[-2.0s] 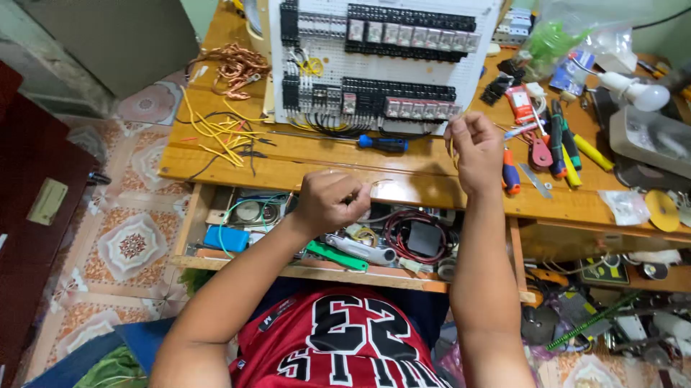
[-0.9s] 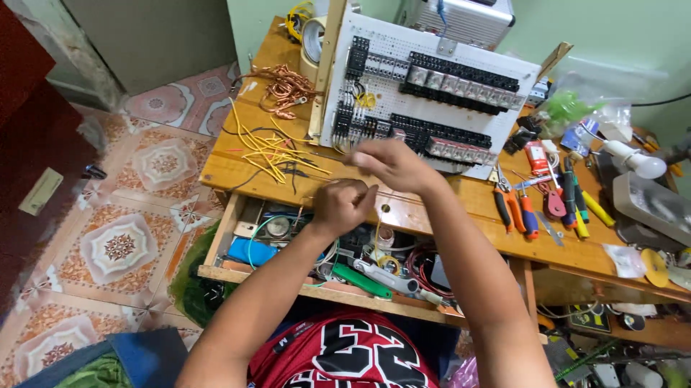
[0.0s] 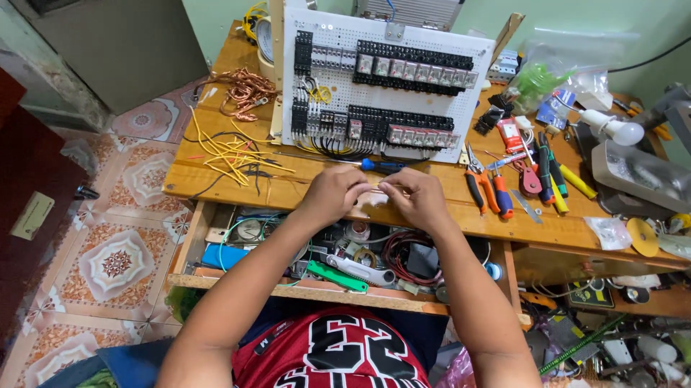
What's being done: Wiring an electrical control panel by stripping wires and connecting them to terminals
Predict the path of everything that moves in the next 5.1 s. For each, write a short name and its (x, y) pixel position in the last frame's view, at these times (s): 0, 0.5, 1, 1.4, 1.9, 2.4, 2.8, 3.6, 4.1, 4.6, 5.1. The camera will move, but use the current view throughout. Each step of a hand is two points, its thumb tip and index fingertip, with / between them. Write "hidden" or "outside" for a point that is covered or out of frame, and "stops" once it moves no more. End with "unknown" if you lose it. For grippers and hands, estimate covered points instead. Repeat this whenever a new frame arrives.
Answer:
long yellow wire: (373, 189) (375, 179) (394, 174) (397, 174) (395, 177) (389, 172) (385, 177) (403, 181) (401, 189) stops
left hand: (370, 186)/(368, 183) (348, 178)/(335, 181) (340, 171)/(329, 176) (347, 180)/(336, 186) (345, 179)/(335, 183) (345, 176)/(335, 180) (339, 169)/(328, 170) (358, 185)/(345, 187) (349, 176)/(337, 180) (349, 177)/(338, 180) (346, 178)/(333, 183)
right hand: (381, 185)/(379, 183) (406, 183)/(404, 180) (447, 173)/(445, 172) (450, 166)/(451, 167) (447, 181)/(448, 176) (433, 179)/(432, 177) (436, 189)/(437, 186) (450, 177)/(461, 177) (456, 201)/(462, 200) (455, 206)/(460, 201) (453, 192)/(456, 190)

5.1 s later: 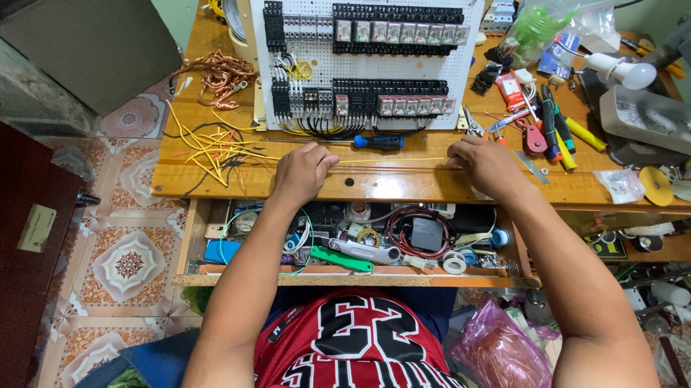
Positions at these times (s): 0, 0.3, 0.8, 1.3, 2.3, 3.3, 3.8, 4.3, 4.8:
silver utility knife: (364, 250) (364, 250) (364, 250) (364, 250) (359, 250) (380, 171) (370, 161) (373, 169) (373, 173)
left hand: (336, 157)/(324, 164) (337, 163)/(322, 167) (337, 168)/(323, 168) (336, 168)/(324, 168) (322, 165)/(321, 166) (334, 165)/(334, 159) (333, 160)/(336, 155) (335, 173)/(334, 171) (323, 169)/(324, 167)
right hand: (451, 159)/(454, 157) (446, 168)/(450, 164) (442, 167)/(442, 166) (355, 181)/(353, 168) (346, 241)/(344, 228) (369, 176)/(368, 160) (364, 170)/(362, 159) (370, 176)/(366, 164) (369, 175)/(368, 170)

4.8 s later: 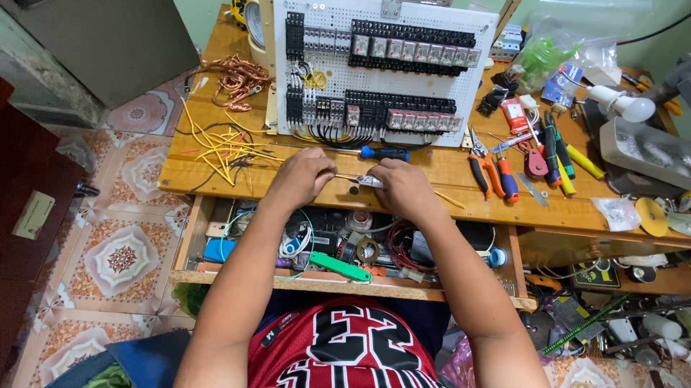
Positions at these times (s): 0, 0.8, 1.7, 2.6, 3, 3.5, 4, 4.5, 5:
long yellow wire: (397, 184) (386, 185) (340, 176) (338, 174) (339, 174) (339, 175) (339, 175) (340, 175) (334, 174)
right hand: (376, 186)/(375, 180) (357, 184)/(351, 176) (353, 180)/(347, 177) (353, 185)/(350, 179) (353, 187)/(349, 178) (356, 185)/(349, 177) (354, 186)/(349, 175) (352, 184)/(348, 175) (348, 186)/(342, 175)

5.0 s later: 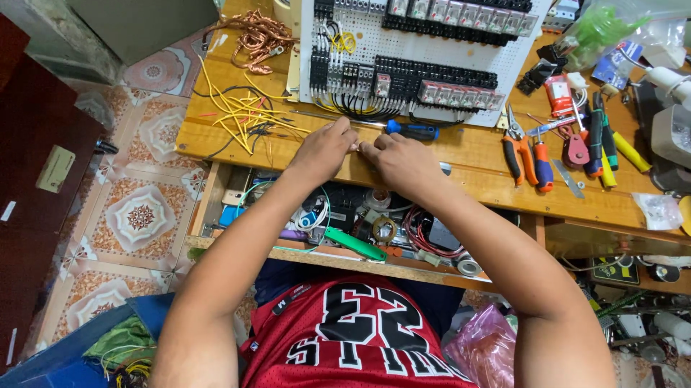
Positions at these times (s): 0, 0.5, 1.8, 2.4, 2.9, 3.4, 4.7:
long yellow wire: (358, 149) (358, 149) (361, 151) (366, 152) (367, 151) (369, 152) (425, 169)
silver utility knife: (406, 160) (407, 153) (411, 155) (413, 151) (414, 152) (418, 153) (401, 239)
right hand: (372, 163)/(367, 151) (374, 164)/(368, 149) (377, 160)/(382, 159) (380, 154)/(377, 154) (383, 156)/(378, 154) (387, 157)/(381, 154) (377, 218)/(365, 212)

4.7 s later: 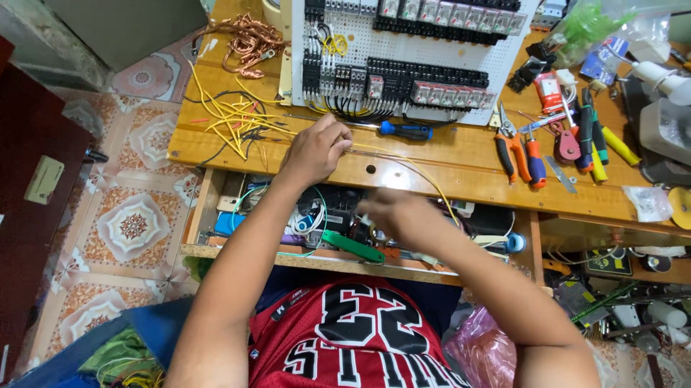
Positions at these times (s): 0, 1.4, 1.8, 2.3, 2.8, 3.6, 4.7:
long yellow wire: (416, 168) (381, 167) (423, 207) (410, 200) (412, 218) (317, 151) (398, 160)
silver utility knife: (394, 239) (377, 241) stops
yellow insulation strip: hidden hidden hidden (400, 156) (438, 138) (250, 120) hidden
left hand: (351, 144)/(347, 141) (377, 161)/(369, 158) (386, 173)/(379, 173) (391, 180)/(380, 184) (398, 195)/(386, 200) (371, 177)/(358, 180) (390, 164)/(391, 164)
right hand: (369, 219)/(358, 213) (383, 159)/(373, 159) (388, 158)/(383, 159) (404, 141)/(400, 147) (447, 124)/(442, 129) (265, 119)/(257, 112) (401, 166)/(398, 163)

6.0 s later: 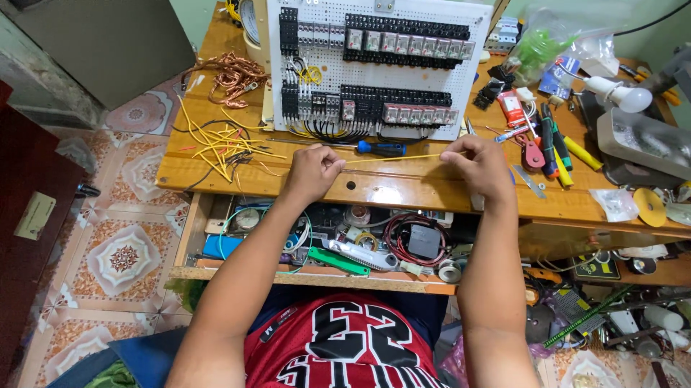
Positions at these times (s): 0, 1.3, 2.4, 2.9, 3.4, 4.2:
long yellow wire: (393, 158) (384, 175) (365, 168) (362, 173) (373, 175) (382, 174)
left hand: (342, 164)/(337, 166) (332, 170)/(329, 167) (330, 170)/(331, 166) (328, 172)/(327, 168) stops
right hand: (440, 157)/(443, 155) (441, 177)/(441, 174) (400, 178)/(402, 171) (383, 180)/(383, 174) (368, 185)/(369, 179) (352, 189)/(352, 177)

